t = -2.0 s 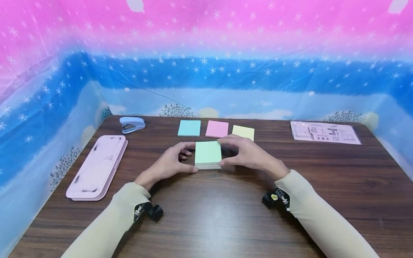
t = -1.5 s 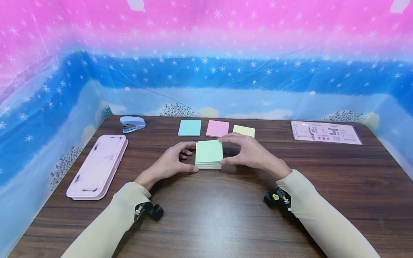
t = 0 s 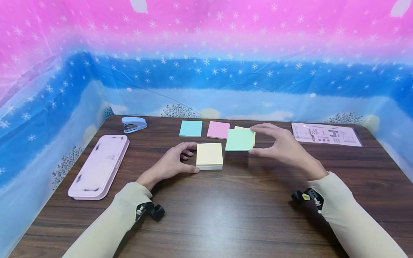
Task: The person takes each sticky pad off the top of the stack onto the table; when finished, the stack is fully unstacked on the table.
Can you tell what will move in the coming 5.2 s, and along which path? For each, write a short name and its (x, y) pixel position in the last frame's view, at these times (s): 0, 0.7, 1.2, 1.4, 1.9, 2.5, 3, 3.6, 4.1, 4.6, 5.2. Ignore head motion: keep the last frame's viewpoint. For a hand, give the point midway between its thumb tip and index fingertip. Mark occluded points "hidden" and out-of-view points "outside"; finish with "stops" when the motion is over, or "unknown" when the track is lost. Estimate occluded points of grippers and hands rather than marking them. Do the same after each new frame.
green sticky pad: (239, 140) (261, 139) (269, 139) (271, 141) (274, 143) stops
right hand: (244, 139) (264, 139) (272, 140) (273, 141) (275, 143) (275, 144) (275, 146) (275, 144) (267, 137) (249, 136) (228, 139)

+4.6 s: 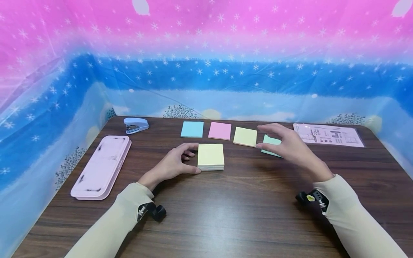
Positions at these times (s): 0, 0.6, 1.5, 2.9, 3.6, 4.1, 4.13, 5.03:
yellow sticky pad: (211, 154) (211, 154) (211, 154) (210, 154) (211, 153) (212, 150) (212, 150) (240, 140)
right hand: (251, 137) (230, 140) (218, 146) (217, 153) (217, 151) (218, 148) (218, 148) (245, 140)

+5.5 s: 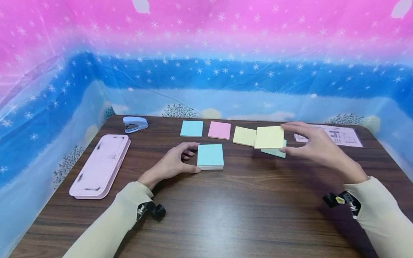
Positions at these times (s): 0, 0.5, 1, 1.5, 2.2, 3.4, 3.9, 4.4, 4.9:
yellow sticky pad: (269, 138) (296, 143) (308, 150) (308, 154) stops
right hand: (273, 138) (299, 143) (310, 150) (309, 155) (308, 150) (250, 140) (227, 144) (217, 148) (216, 152)

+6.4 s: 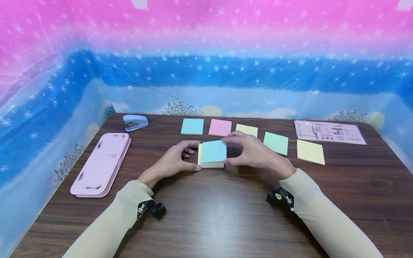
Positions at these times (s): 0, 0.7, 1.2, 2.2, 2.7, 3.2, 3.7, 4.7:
blue sticky pad: (214, 151) (225, 151) (235, 153) (242, 154) (242, 155) (242, 156) (238, 154) (238, 154)
right hand: (218, 150) (230, 150) (239, 151) (245, 153) (245, 155) (245, 155) (239, 150) (218, 147)

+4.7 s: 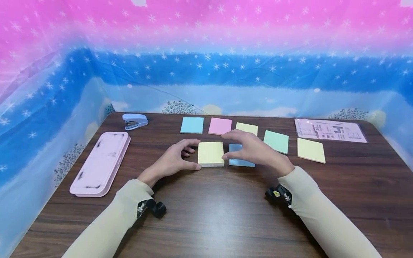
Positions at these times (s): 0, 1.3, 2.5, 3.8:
yellow sticky pad: (211, 152) (211, 152) (212, 151) (255, 150)
right hand: (218, 146) (217, 152) (218, 150) (260, 151)

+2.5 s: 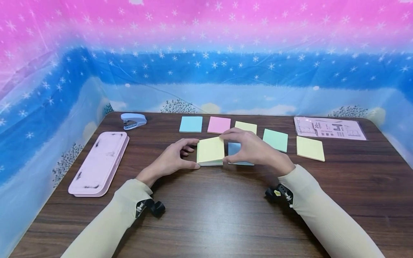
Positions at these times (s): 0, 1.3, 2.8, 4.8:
yellow sticky pad: (211, 150) (254, 149) (274, 161) (270, 169)
right hand: (217, 149) (259, 149) (276, 159) (270, 155)

